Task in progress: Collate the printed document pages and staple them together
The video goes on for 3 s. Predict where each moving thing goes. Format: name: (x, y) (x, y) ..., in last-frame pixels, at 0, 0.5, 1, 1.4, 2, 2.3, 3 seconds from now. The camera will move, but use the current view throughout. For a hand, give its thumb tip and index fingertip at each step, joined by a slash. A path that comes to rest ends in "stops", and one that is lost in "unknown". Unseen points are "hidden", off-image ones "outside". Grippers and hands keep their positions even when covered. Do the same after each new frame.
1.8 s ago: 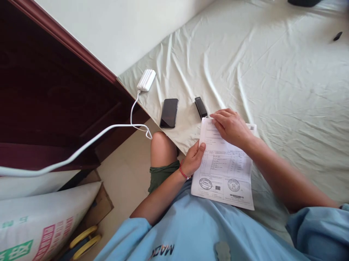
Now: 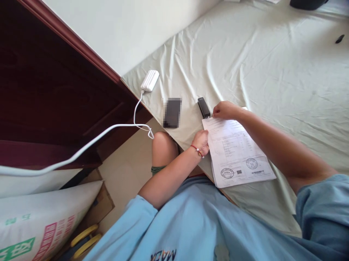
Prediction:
stack of printed document pages: (236, 149) (236, 144) (235, 144) (235, 145) (236, 148) (221, 145) (219, 137)
left hand: (212, 131)/(211, 128) (213, 129)/(212, 127) (212, 129)/(213, 128) (212, 129)/(213, 129) (213, 132)/(212, 134) (197, 128)/(197, 130) (197, 136)/(195, 144)
right hand: (215, 116)/(213, 119) (213, 110)/(210, 110) (219, 118)/(204, 117) (217, 118)/(204, 116) (256, 130)/(250, 127) (238, 133)/(233, 136) (243, 130)/(240, 136)

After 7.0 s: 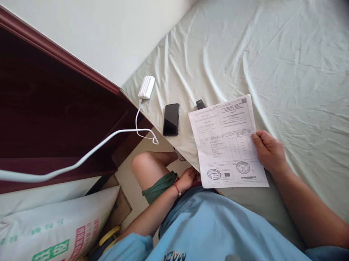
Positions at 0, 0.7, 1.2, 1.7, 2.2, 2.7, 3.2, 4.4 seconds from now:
left hand: (204, 167)/(200, 176) (179, 116)/(167, 107) (177, 116)/(168, 109) (177, 118)/(171, 110) (187, 126)/(181, 114) (170, 133)/(170, 129) (175, 130)/(173, 126) (172, 128)/(165, 121)

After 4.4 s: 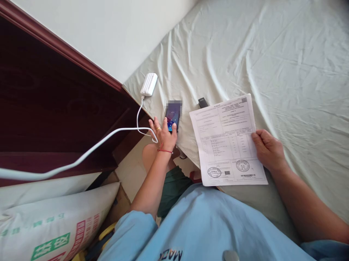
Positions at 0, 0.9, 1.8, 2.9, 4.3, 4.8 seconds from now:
stack of printed document pages: (228, 142) (228, 142) (230, 139) (227, 165) (229, 160) (229, 158)
left hand: (174, 126)/(167, 119) (175, 125)/(167, 119) (206, 144)/(208, 137) (206, 162)/(211, 164) (208, 158)/(212, 157) unknown
right hand: (251, 134)/(250, 139) (252, 133)/(250, 139) (256, 131)/(254, 137) (250, 132)/(252, 137) (265, 158)/(264, 159) (259, 131)/(257, 139)

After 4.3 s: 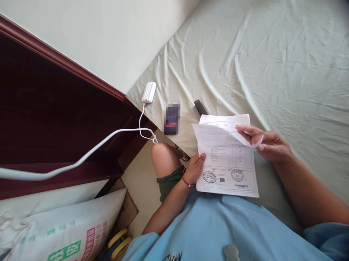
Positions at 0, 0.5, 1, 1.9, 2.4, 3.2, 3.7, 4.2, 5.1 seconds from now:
right hand: (256, 148)/(255, 149) (251, 125)/(251, 133) unknown

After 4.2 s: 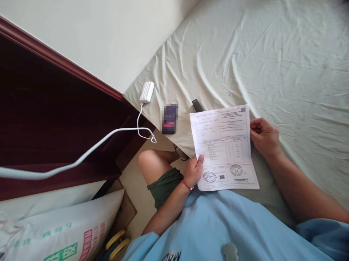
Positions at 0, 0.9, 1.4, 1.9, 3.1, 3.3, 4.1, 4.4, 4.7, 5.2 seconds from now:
stack of printed document pages: (224, 148) (224, 148) (223, 150) (221, 150) (229, 146) (227, 147) (240, 147) (242, 142) stops
left hand: (203, 154)/(208, 154) (204, 153)/(209, 153) (206, 153)/(209, 156) (207, 154)/(208, 154) (203, 145)/(210, 142) (204, 137)/(209, 138) (209, 139)/(216, 138) (213, 137)/(220, 134) stops
right hand: (242, 126)/(247, 128) (245, 126)/(244, 129) (245, 159)/(244, 158) (242, 148)/(235, 148) (242, 128)/(239, 127) (242, 126)/(237, 126) (236, 116)/(239, 121) (239, 112)/(242, 115) (230, 109)/(224, 95) (217, 116)/(198, 114)

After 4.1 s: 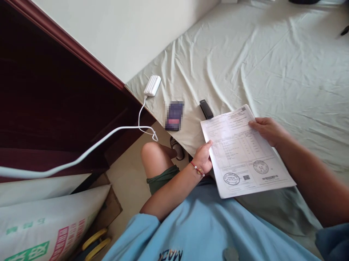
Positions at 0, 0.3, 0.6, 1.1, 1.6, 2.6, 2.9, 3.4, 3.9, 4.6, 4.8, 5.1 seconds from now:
stack of printed document pages: (243, 151) (244, 147) (243, 148) (243, 148) (240, 147) (227, 141) (222, 139) (221, 137) (219, 137) (221, 138) stops
left hand: (213, 141)/(220, 140) (216, 139)/(224, 137) (218, 139)/(224, 137) (219, 139)/(224, 135) (219, 139)/(225, 135) (204, 138)/(209, 137) (201, 141)/(206, 138) (202, 142)/(206, 145) (201, 141)/(206, 142) stops
right hand: (242, 121)/(243, 126) (245, 118)/(246, 121) (237, 114)/(233, 99) (224, 119)/(205, 115) (221, 123)/(205, 118) (248, 133)/(243, 137) (240, 132)/(241, 140) (244, 132)/(239, 136) (242, 133)/(240, 139) (243, 133)/(243, 136) stops

